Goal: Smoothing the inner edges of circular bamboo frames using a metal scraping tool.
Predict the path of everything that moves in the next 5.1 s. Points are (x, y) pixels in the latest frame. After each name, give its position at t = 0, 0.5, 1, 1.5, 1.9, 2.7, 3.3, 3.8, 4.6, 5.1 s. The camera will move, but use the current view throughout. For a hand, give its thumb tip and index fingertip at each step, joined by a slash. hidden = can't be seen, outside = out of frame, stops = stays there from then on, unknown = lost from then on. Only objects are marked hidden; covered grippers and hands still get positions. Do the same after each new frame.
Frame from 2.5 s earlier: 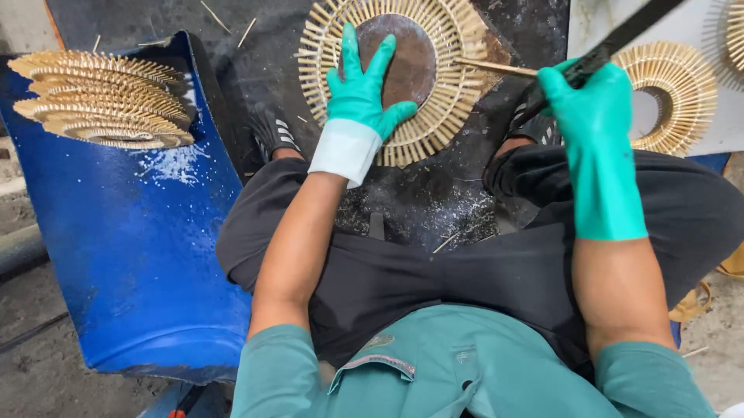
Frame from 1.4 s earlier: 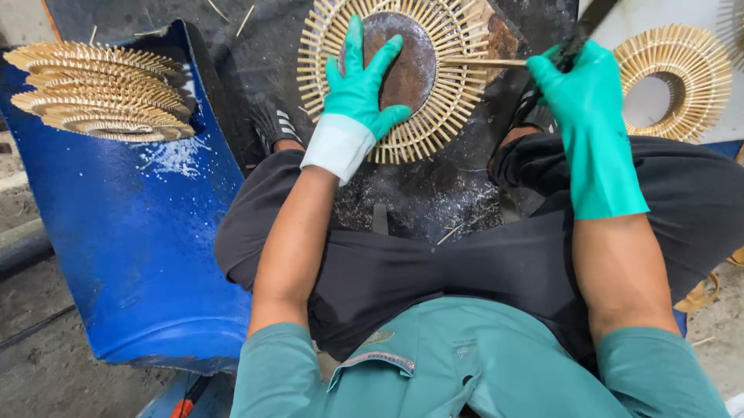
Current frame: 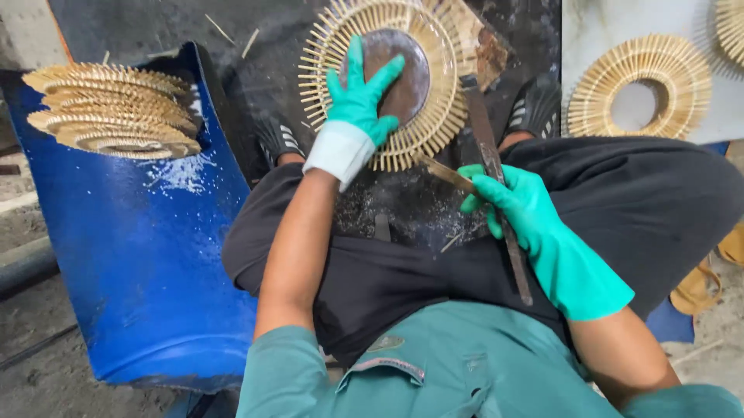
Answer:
circular spoked bamboo frame: (388, 79) (388, 83) (381, 80) (374, 81) (376, 77) (377, 72) (380, 71) (382, 78) stops
long dark metal scraping tool: (496, 186) (504, 173) (542, 69) (529, 73) (525, 68) (523, 70) (528, 62) (539, 58) (527, 61) (531, 57)
flat wooden stick: (451, 175) (457, 170) (472, 74) (463, 79) (465, 72) (462, 74) (466, 66) (471, 64) (464, 71) (465, 73)
left hand: (397, 126)/(402, 61) (404, 127)/(394, 62) (397, 126)/(375, 54) (386, 131)/(379, 60) (397, 116)/(366, 47) (397, 118)/(371, 45) (398, 121)/(380, 49) (402, 122)/(375, 53) (396, 129)/(375, 58) (390, 135)/(382, 63)
right hand: (477, 179)/(466, 173) (485, 166)/(474, 165) (512, 72)/(532, 68) (505, 77)/(524, 75) (502, 69)/(525, 60) (497, 72)/(519, 64) (504, 65)/(524, 60) (509, 64)/(528, 61) (503, 66)/(519, 65) (503, 69)/(521, 64)

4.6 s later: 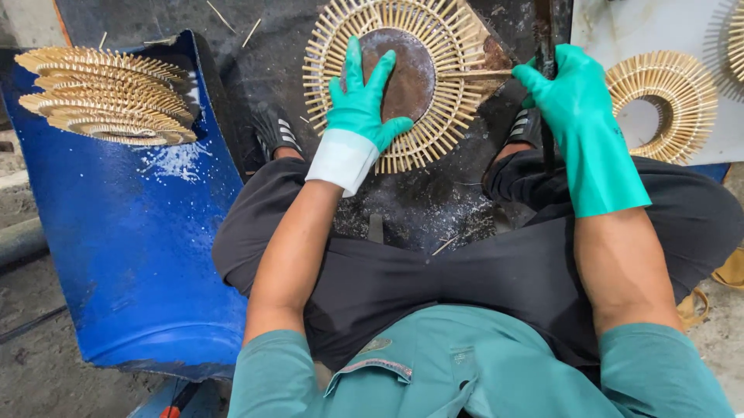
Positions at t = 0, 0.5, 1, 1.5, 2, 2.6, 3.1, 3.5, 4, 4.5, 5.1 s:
long dark metal scraping tool: (546, 67) (551, 64) (552, 56) (576, 100) (573, 90) (570, 78) (556, 79) (573, 72) (597, 43) (567, 41) (585, 41)
flat wooden stick: (480, 73) (481, 76) (480, 60) (431, 107) (433, 107) (438, 86) (425, 100) (438, 78) (504, 52) (483, 66) (451, 54)
left hand: (407, 128)/(391, 53) (400, 133)/(398, 60) (402, 130)/(394, 58) (401, 118)/(385, 51) (395, 124)/(392, 63) (395, 125)/(370, 62) (395, 121)/(374, 58) (376, 127)/(386, 73) (383, 121)/(341, 65) (402, 117)/(371, 48) (401, 115)/(374, 44)
right hand: (522, 71)/(537, 71) (521, 74)/(540, 70) (520, 60)/(533, 58) (487, 95)/(490, 78) (492, 90)/(493, 75) (496, 76)/(496, 64) (481, 88)/(481, 78) (497, 70)/(499, 57) (555, 42)/(563, 46) (525, 58)/(536, 64) (516, 47)/(518, 36)

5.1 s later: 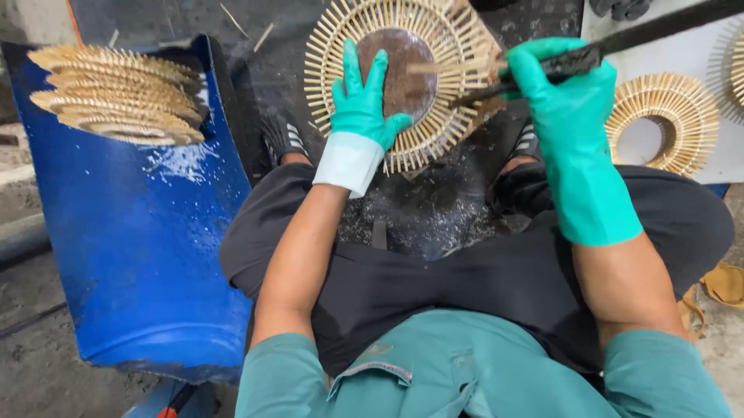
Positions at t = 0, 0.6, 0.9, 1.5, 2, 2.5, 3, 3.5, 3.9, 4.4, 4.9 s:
circular spoked bamboo frame: (395, 79) (402, 80) (403, 82) (406, 89) (405, 90) (408, 91) (441, 90) (521, 90) (396, 103) (402, 91) (398, 89)
round rusty metal disc: (393, 77) (401, 78) (402, 81) (405, 88) (399, 93) (406, 93) (469, 95) (506, 97) (394, 106) (402, 94) (399, 92)
long dark metal scraping tool: (587, 58) (566, 64) (569, 65) (573, 64) (604, 58) (555, 69) (529, 57) (590, 79) (653, 100) (521, 196) (515, 182)
flat wooden stick: (458, 66) (490, 78) (490, 86) (494, 84) (533, 45) (495, 111) stops
left hand: (406, 124)/(383, 54) (409, 126)/(393, 55) (402, 133)/(404, 66) (415, 137)/(401, 61) (358, 110)/(306, 79) (320, 95)/(329, 101) (404, 103)/(418, 94) (515, 120)/(498, 85) (404, 118)/(390, 90) (429, 138)/(412, 50) (415, 140)/(418, 50)
right hand: (521, 61)/(522, 52) (528, 73)/(539, 79) (532, 78)/(543, 82) (533, 76)/(543, 81) (566, 56)/(566, 71) (519, 83)/(519, 82) (494, 91)/(487, 73) (596, 76)/(575, 69) (628, 111)/(611, 86) (528, 180)/(527, 153) (515, 164)/(511, 140)

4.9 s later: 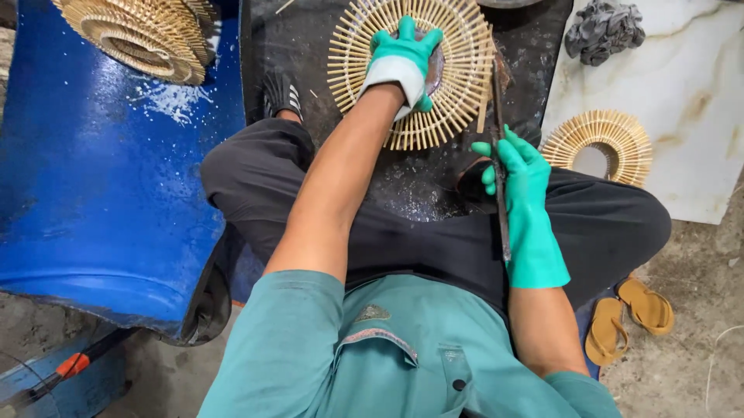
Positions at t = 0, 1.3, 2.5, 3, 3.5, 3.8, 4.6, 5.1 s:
circular spoked bamboo frame: (410, 67) (417, 65) (409, 69) (412, 65) (415, 61) (415, 61) (414, 58) (416, 54)
round rusty metal disc: (412, 70) (416, 65) (408, 69) (410, 66) (412, 62) (412, 61) (414, 58) (416, 55)
left hand: (418, 112)/(439, 32) (435, 106)/(444, 35) (427, 108)/(438, 41) (417, 109)/(433, 28) (428, 106)/(445, 35) (420, 109)/(432, 19) (425, 100)/(438, 13) (436, 92)/(453, 22)

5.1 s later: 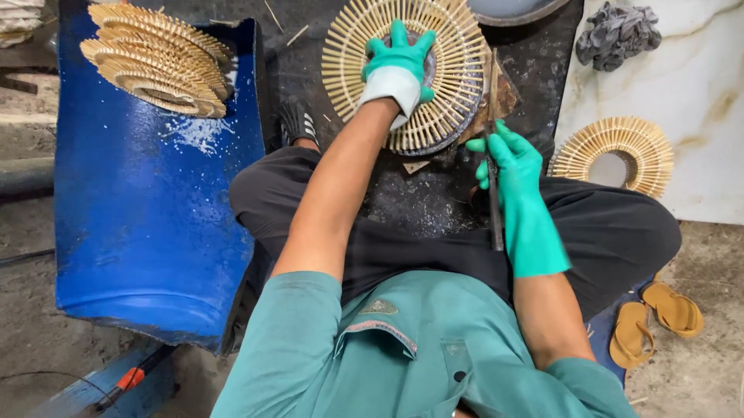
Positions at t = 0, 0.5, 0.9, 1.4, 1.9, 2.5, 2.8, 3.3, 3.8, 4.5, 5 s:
circular spoked bamboo frame: (403, 69) (406, 66) (413, 67) (412, 65) (410, 65) (409, 64) (410, 64) (414, 65) (414, 62) (417, 68) (418, 61)
round rusty metal disc: (403, 70) (406, 66) (413, 67) (412, 65) (410, 65) (408, 64) (410, 64) (414, 65) (414, 62) (417, 68) (418, 61)
long dark metal scraping tool: (493, 160) (496, 153) (498, 159) (501, 154) (496, 166) (485, 175) (492, 168) (491, 174) (495, 168) (504, 158) (484, 175)
left hand: (425, 101)/(434, 36) (428, 105)/(436, 32) (429, 100)/(434, 25) (435, 93)/(443, 31) (428, 97)/(444, 32) (430, 100)/(443, 38) (435, 97)/(445, 37) (435, 106)/(443, 31) (438, 100)/(446, 37) (445, 101)/(451, 42) (453, 88)/(441, 24)
right hand: (493, 138)/(495, 122) (502, 136)/(506, 120) (502, 136)/(504, 120) (506, 137)/(507, 122) (499, 149)/(497, 136) (495, 153)/(495, 139) (494, 148)/(494, 135) (497, 145)/(501, 129) (504, 142)/(505, 128) (508, 138)/(507, 123) (489, 155)/(487, 149)

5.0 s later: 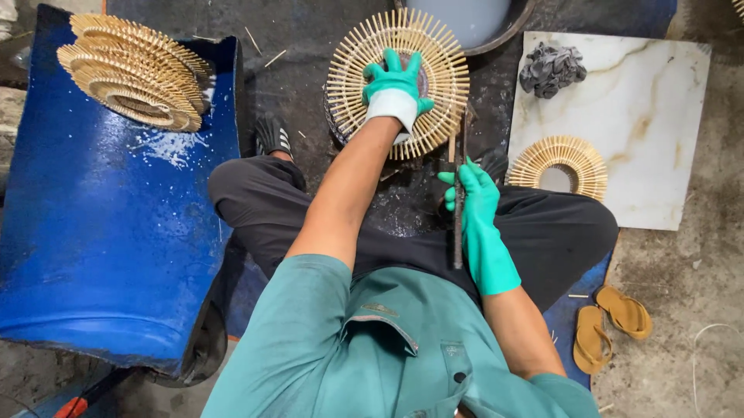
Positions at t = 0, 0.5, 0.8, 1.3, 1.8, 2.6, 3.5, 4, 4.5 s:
circular spoked bamboo frame: (398, 84) (398, 92) (401, 94) (399, 95) (397, 98) (395, 104) (405, 92) (403, 85) (400, 84)
round rusty metal disc: (398, 84) (398, 92) (401, 94) (398, 95) (397, 98) (394, 104) (404, 93) (402, 86) (400, 84)
long dark metal scraping tool: (460, 188) (471, 180) (479, 181) (482, 172) (479, 171) (482, 174) (477, 171) (470, 171) (461, 178)
left hand: (430, 109)/(418, 53) (426, 122)/(424, 67) (423, 128)/(417, 62) (415, 135)/(424, 70) (416, 132)/(416, 68) (406, 140)/(394, 76) (417, 113)/(385, 74) (422, 101)/(383, 76) (422, 98)/(384, 75)
right hand: (464, 169)/(462, 165) (473, 159)/(473, 147) (484, 157)/(482, 145) (481, 154)/(478, 145) (478, 152)/(475, 141) (483, 153)/(478, 143) (481, 154)/(477, 145) (473, 152)/(471, 144) (469, 156)/(465, 154)

